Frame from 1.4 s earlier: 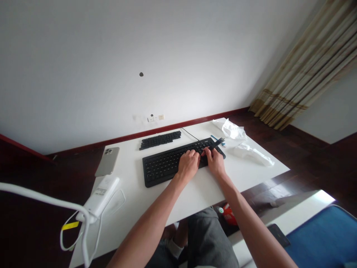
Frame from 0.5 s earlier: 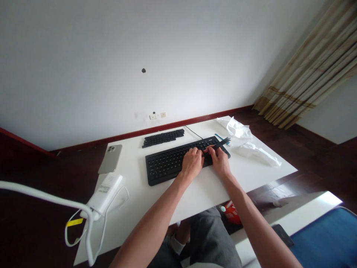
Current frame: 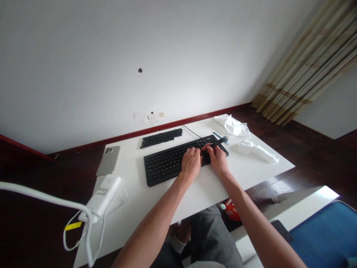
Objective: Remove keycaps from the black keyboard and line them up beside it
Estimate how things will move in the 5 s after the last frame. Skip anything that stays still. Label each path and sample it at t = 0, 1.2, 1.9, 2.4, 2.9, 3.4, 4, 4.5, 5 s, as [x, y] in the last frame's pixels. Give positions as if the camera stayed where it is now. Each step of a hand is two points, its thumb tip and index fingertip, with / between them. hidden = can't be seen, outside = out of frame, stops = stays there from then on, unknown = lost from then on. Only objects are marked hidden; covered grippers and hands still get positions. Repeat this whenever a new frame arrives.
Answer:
black handheld prying tool: [218, 143] [218, 141] [213, 142] [207, 141] [209, 150] [211, 146] [213, 143] [218, 149] [211, 143]
left hand: [201, 157]/[201, 153] [201, 156]/[203, 141] [201, 156]/[203, 152] stops
right hand: [208, 146]/[206, 146] [208, 146]/[206, 151] [205, 147]/[205, 151] [203, 147]/[204, 151] [203, 152]/[203, 153] [204, 151]/[204, 153] [205, 149]/[205, 150] [207, 152]/[206, 152] [204, 148]/[204, 150]

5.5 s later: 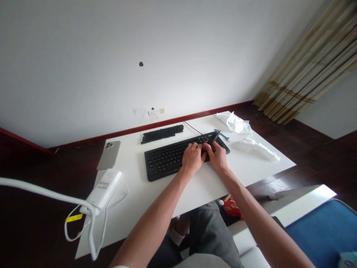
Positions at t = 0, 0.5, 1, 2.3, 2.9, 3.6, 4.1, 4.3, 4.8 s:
black handheld prying tool: [213, 139] [215, 138] [214, 139] [218, 137] [216, 139] [212, 138] [205, 142] [202, 142] [200, 142]
right hand: [206, 144]/[205, 146] [206, 143]/[205, 145] [206, 144]/[204, 145] [209, 142]/[207, 146] [207, 145]/[205, 147] [205, 144]/[203, 145] [204, 150]/[206, 153] [203, 150]/[206, 153] [199, 148]/[205, 152]

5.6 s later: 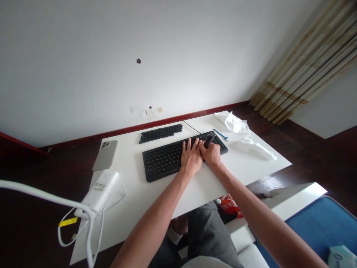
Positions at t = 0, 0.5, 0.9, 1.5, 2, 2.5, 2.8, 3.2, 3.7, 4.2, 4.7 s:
black handheld prying tool: [209, 140] [214, 138] [220, 139] [223, 147] [221, 145] [218, 145] [219, 144] [225, 145] [226, 141] [208, 140] [199, 141]
left hand: [201, 153]/[204, 142] [203, 153]/[202, 142] [200, 153]/[200, 150] [201, 153]/[200, 150] [201, 153]/[201, 150] [200, 152]/[204, 149] [198, 147]/[203, 143] [188, 143]/[194, 139] [196, 149]/[197, 154] [194, 145]/[197, 150] [190, 143]/[194, 146]
right hand: [201, 142]/[204, 152] [205, 140]/[208, 149] [210, 138]/[213, 148] [212, 137]/[209, 142] [210, 137]/[208, 142] [209, 138]/[208, 142] [209, 138]/[208, 142] [211, 138]/[208, 146] [211, 141]/[212, 149] [202, 145]/[207, 150] [195, 146]/[202, 150]

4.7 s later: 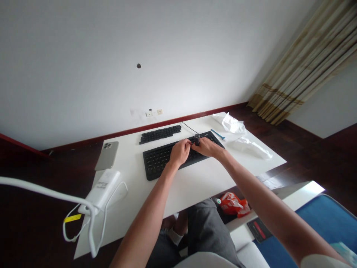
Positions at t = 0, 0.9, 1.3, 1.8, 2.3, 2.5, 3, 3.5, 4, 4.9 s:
black handheld prying tool: [197, 141] [198, 131] [190, 133] [134, 138] [128, 138] [128, 138] stops
black keycap: hidden hidden hidden hidden hidden hidden hidden [186, 138] [176, 136] hidden
left hand: [188, 143]/[192, 145] [184, 142]/[184, 127] [184, 141]/[184, 130] [138, 144]/[139, 142] [134, 143]/[136, 144] stops
right hand: [192, 145]/[200, 149] [189, 130]/[189, 134] [181, 138]/[180, 132] [194, 147]/[182, 149] [186, 150]/[186, 152] [186, 150]/[183, 151] [185, 153]/[184, 154] [186, 140]/[184, 140] [180, 135]/[177, 136] [173, 134]/[172, 135]

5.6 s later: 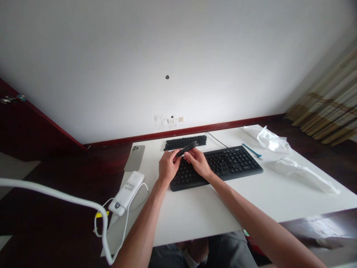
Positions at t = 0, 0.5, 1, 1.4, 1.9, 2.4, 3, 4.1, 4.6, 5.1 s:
black handheld prying tool: [186, 149] [192, 149] [193, 149] [192, 151] [193, 151] [193, 152] [194, 153] [191, 155] [189, 159] [188, 161]
left hand: [179, 156]/[181, 150] [182, 156]/[181, 158] [181, 157]/[181, 158] [183, 158]/[182, 163] [183, 158]/[182, 164] [183, 158]/[182, 150] [185, 159]/[184, 154] [177, 191]/[175, 180] stops
right hand: [185, 153]/[185, 154] [190, 149]/[190, 153] [191, 149]/[190, 152] [189, 151]/[189, 156] [189, 151]/[189, 155] [189, 151]/[192, 156] [190, 152]/[192, 157] [186, 157]/[188, 154] [184, 163]/[184, 160] [184, 167]/[182, 164]

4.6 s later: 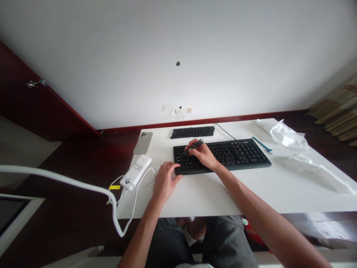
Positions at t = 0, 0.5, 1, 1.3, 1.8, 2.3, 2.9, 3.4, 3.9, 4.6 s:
black handheld prying tool: [195, 146] [193, 148] [192, 148] [189, 147] [180, 152] [184, 157] [181, 157] [183, 155] [179, 152] [184, 148]
right hand: [189, 150]/[189, 147] [189, 153]/[187, 150] [187, 154]/[185, 152] [185, 154]/[183, 151] [178, 159]/[178, 160] [178, 162]/[183, 164] [177, 168]/[180, 167] [178, 166]/[177, 164] [177, 163]/[177, 164] [182, 159]/[184, 160]

